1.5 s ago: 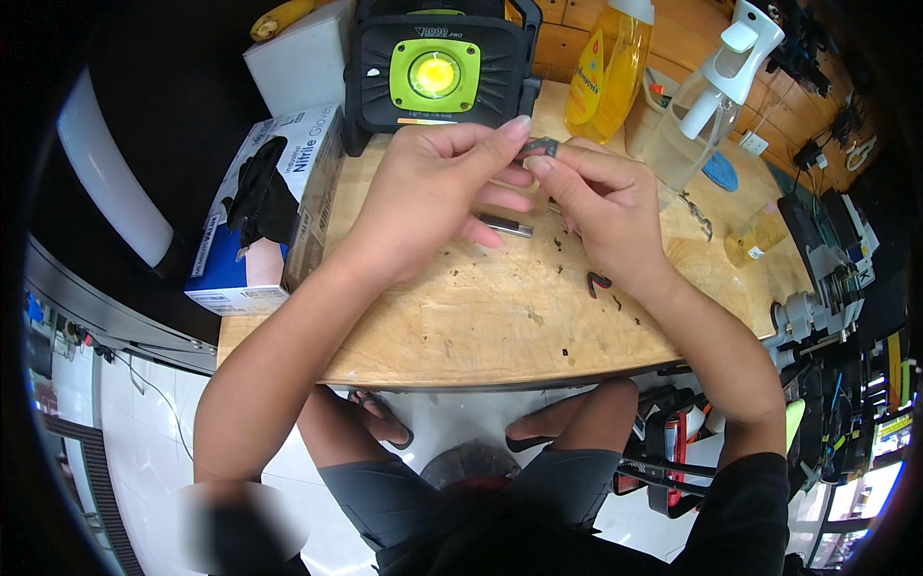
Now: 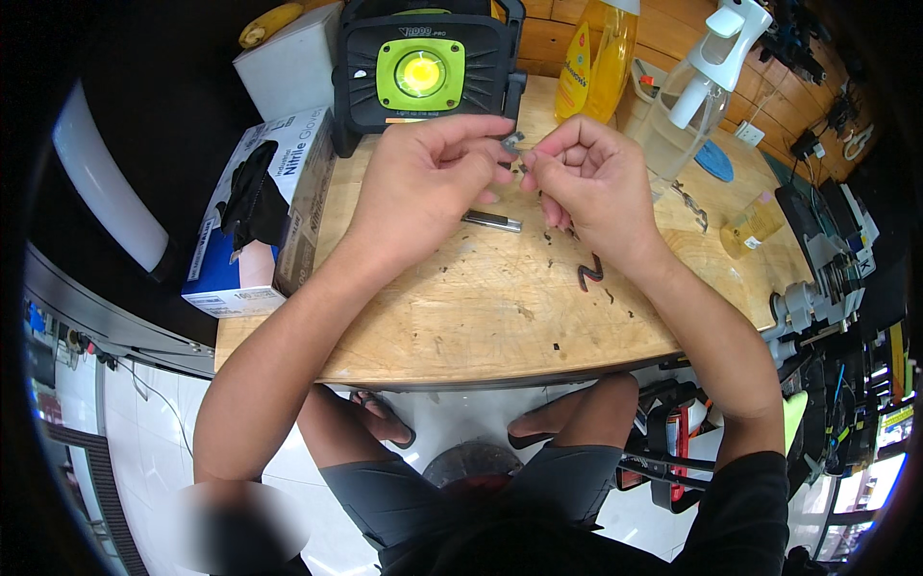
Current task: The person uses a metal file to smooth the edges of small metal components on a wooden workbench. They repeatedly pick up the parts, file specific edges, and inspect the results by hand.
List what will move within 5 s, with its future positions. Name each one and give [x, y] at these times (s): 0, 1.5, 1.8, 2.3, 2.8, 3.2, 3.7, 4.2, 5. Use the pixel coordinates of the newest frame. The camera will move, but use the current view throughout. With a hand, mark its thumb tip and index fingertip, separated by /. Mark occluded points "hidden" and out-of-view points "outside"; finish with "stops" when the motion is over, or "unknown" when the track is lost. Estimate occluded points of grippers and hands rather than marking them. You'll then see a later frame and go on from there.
small gray metal component: [519, 166] [516, 164] [517, 162] [518, 161] [521, 160] [520, 159] [527, 160] [539, 166] [519, 177]
left hand: [495, 151]/[509, 128] [498, 165]/[516, 142] [506, 161]/[521, 140] [510, 167]/[521, 142] [514, 159]/[526, 139] [511, 166]/[524, 141] [504, 156]/[510, 123] [493, 149]/[474, 175] [503, 177]/[510, 165]

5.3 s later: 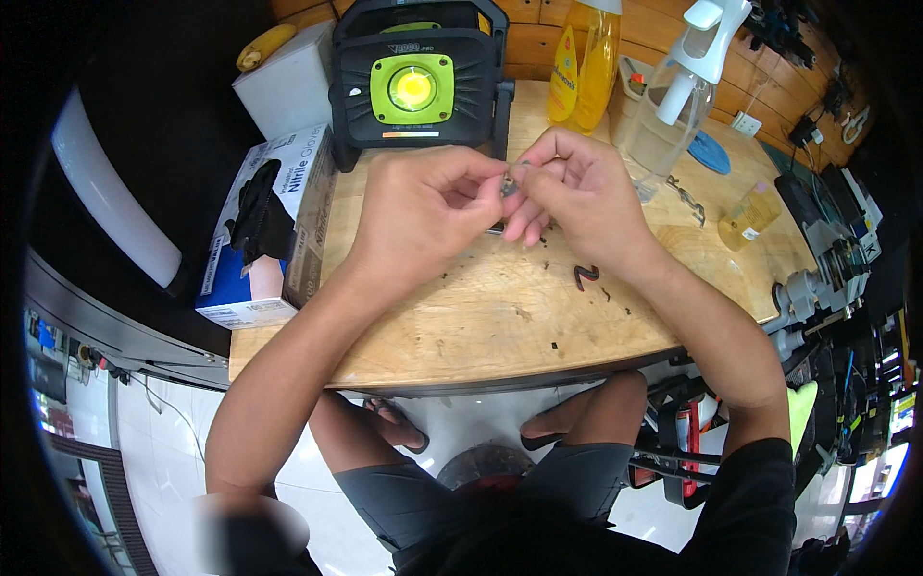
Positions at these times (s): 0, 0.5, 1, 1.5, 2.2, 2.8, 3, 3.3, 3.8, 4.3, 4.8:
left hand: [495, 186]/[502, 173] [494, 187]/[500, 173] [497, 186]/[503, 172] [500, 181]/[505, 172] [500, 177]/[505, 169] [495, 166]/[499, 155] [490, 165]/[491, 146] [497, 183]/[498, 163] [491, 198]/[488, 189] [487, 172]/[490, 156] [493, 168]/[491, 156]

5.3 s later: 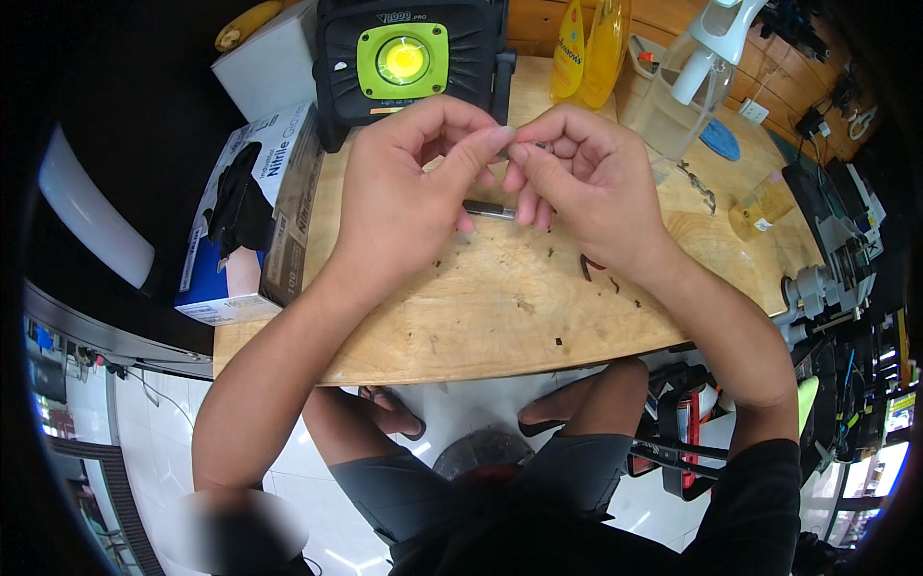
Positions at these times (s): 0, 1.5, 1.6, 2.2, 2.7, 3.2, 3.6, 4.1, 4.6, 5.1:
small gray metal component: [512, 148] [521, 156] [521, 155] [522, 159] [519, 152] [521, 152] [529, 157] [529, 152] stops
left hand: [506, 136]/[500, 138] [501, 145]/[507, 130] [499, 143]/[505, 130] [504, 149]/[508, 136] [506, 142]/[507, 133] [507, 142]/[509, 132] [512, 149]/[516, 136] [514, 144]/[518, 131] stops
right hand: [518, 155]/[511, 153] [530, 139]/[508, 145] [530, 138]/[506, 145] [531, 141]/[515, 151] [526, 132]/[514, 144] [528, 133]/[514, 142] [535, 135]/[525, 145] [538, 134]/[522, 141] stops

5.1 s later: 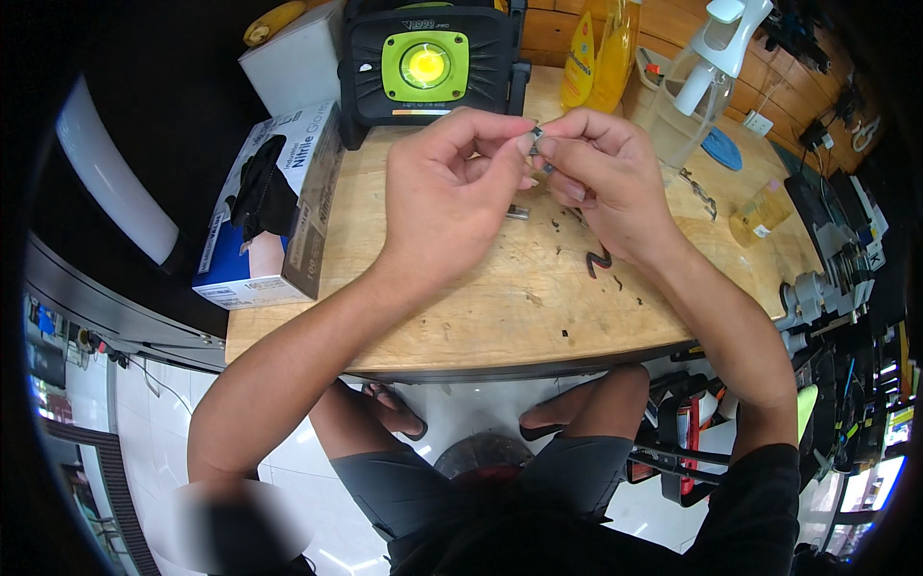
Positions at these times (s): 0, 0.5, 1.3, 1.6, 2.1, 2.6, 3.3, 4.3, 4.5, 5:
small gray metal component: [538, 150] [541, 152] [537, 149] [536, 149] [542, 156] [536, 149] [528, 150] [526, 147] [528, 147] [513, 136]
right hand: [546, 139]/[537, 140] [550, 140]/[540, 143] [548, 139]/[533, 142] [548, 139]/[535, 142] [551, 143]/[538, 144] [546, 140]/[532, 143] [538, 141]/[528, 146] [536, 138]/[525, 141] [539, 139]/[527, 144] [528, 133]/[515, 137]

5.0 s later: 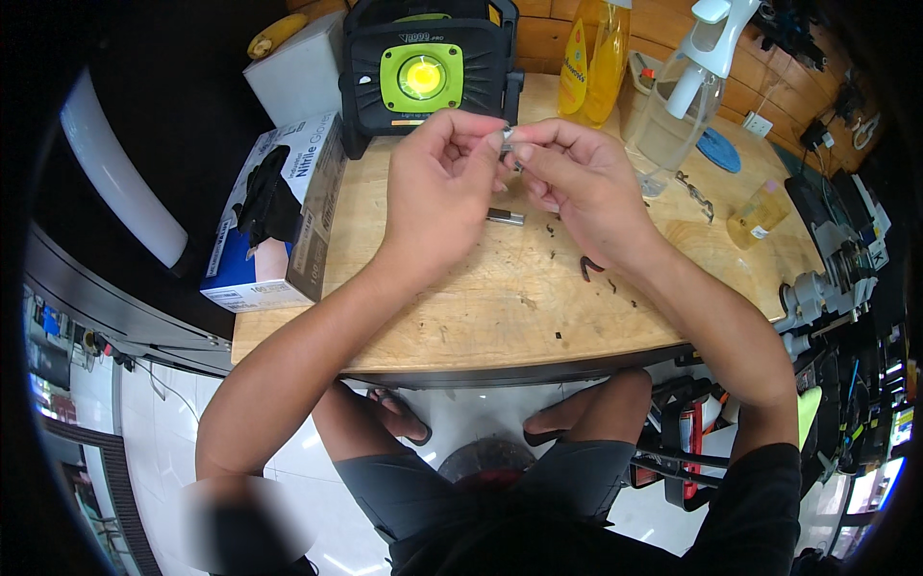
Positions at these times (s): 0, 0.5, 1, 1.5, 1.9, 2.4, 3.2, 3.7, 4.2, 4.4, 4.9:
small gray metal component: [508, 145] [517, 147] [523, 153] [508, 139] [505, 156] [507, 161] [508, 153] [512, 147] [515, 171] stops
left hand: [503, 137]/[505, 131] [510, 139]/[510, 130] [516, 150]/[516, 140] [506, 136]/[504, 128] [494, 155]/[493, 144] [495, 157]/[487, 149] [498, 167]/[487, 163] [502, 148]/[494, 138] [496, 171]/[498, 158] [496, 174]/[496, 162] [493, 166]/[486, 161]
right hand: [522, 142]/[510, 146] [526, 138]/[514, 142] [528, 140]/[520, 146] [517, 143]/[510, 139] [513, 161]/[509, 157] [513, 170]/[510, 161] [513, 151]/[513, 153] [521, 145]/[517, 148] [520, 163]/[515, 172] [516, 168]/[511, 176] [509, 167]/[507, 173]

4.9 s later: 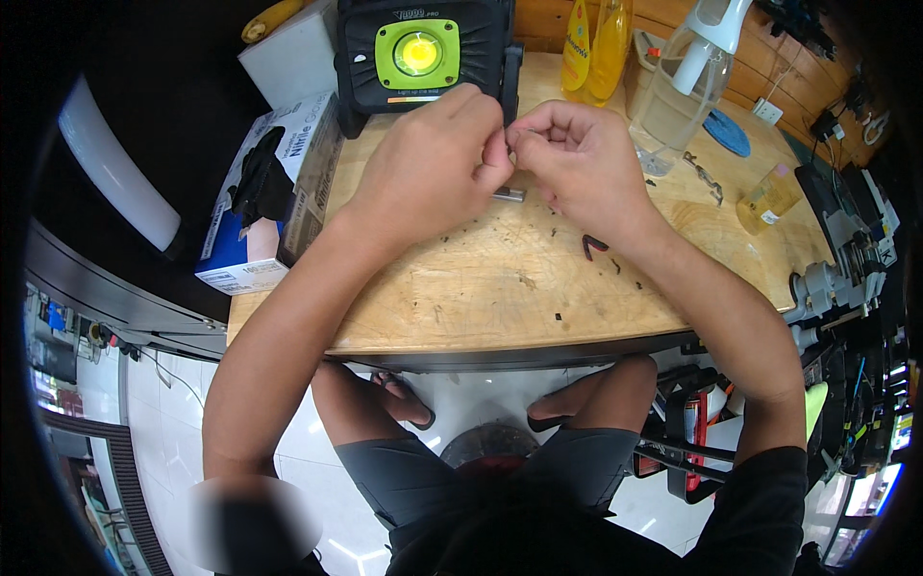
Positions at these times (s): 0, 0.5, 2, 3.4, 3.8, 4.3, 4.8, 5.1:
left hand: [491, 141]/[483, 135] [476, 127]/[470, 125] [501, 133]/[496, 126] [492, 146]/[491, 131] [494, 158]/[484, 152] [486, 142]/[477, 133] [483, 138]/[457, 148] [494, 130]/[491, 123]
right hand: [508, 141]/[506, 149] [518, 150]/[521, 156] [519, 140]/[515, 149] [519, 146]/[513, 152] [510, 161]/[516, 168] [512, 154]/[516, 159] [518, 147]/[521, 152] [518, 147]/[517, 151]

